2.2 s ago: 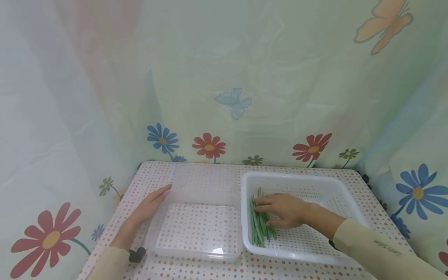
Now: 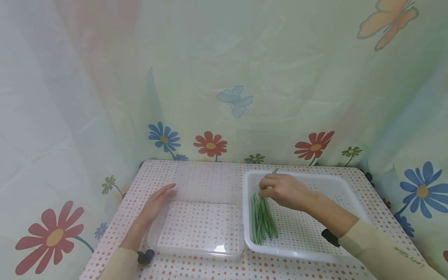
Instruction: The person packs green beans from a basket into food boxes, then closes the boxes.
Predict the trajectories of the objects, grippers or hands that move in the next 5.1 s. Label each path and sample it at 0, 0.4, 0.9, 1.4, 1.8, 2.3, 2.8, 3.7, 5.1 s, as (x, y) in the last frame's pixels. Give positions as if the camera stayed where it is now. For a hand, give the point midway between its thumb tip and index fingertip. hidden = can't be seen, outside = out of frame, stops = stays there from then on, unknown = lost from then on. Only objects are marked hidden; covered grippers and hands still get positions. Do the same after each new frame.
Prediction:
green bean: (266, 185) (245, 189) (221, 193) (197, 195) (183, 202) (178, 216) (181, 226) stops
right hand: (272, 196) (253, 196) (231, 204) (207, 206) (192, 213) (186, 226) (183, 225) (192, 208) (249, 194)

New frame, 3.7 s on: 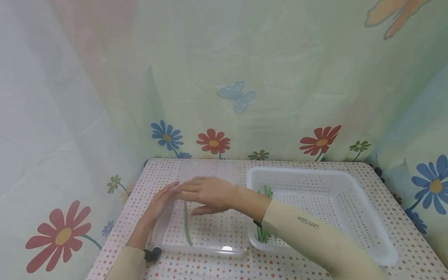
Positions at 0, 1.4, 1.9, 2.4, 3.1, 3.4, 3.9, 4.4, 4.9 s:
right hand: (195, 206) (253, 192) (267, 197) (275, 208) (276, 213) (277, 213) (282, 213) (281, 212) (280, 210)

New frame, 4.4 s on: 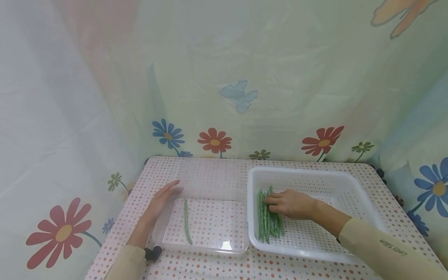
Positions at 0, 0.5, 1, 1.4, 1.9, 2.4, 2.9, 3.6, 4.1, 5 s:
green bean: hidden (268, 204) (266, 205) (267, 202) (262, 188) (240, 187) (217, 194) (201, 208) (189, 213) (199, 223)
right hand: (282, 212) (280, 210) (278, 205) (276, 203) (271, 191) (250, 192) (231, 193) (211, 209) (201, 214) (193, 209)

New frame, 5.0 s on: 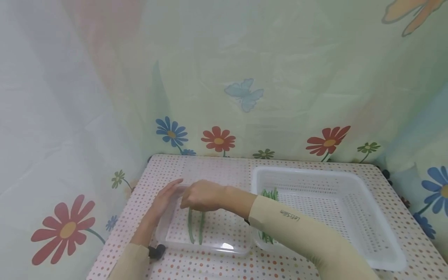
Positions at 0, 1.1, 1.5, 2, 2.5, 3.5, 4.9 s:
green bean: hidden hidden hidden hidden hidden (272, 214) (274, 199)
right hand: (197, 208) (232, 191) (255, 191) (273, 195) (278, 207) (284, 214) (284, 197)

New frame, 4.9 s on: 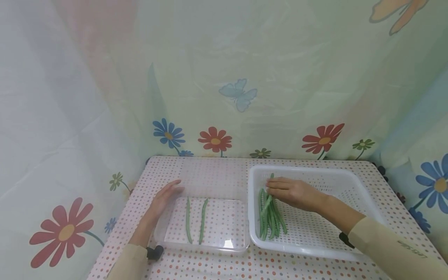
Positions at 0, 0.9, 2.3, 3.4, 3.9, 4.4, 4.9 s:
green bean: (270, 197) (247, 195) (205, 209) (194, 211) (196, 219) stops
right hand: (280, 195) (257, 191) (216, 208) (205, 209) (204, 210) (210, 206) (223, 203)

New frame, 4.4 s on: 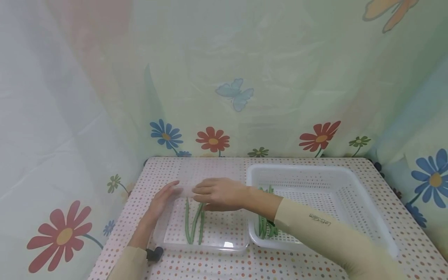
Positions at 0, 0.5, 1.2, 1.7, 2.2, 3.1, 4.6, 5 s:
right hand: (209, 206) (222, 202) (233, 198) (245, 195) (253, 195) (271, 196) (274, 214) (275, 216)

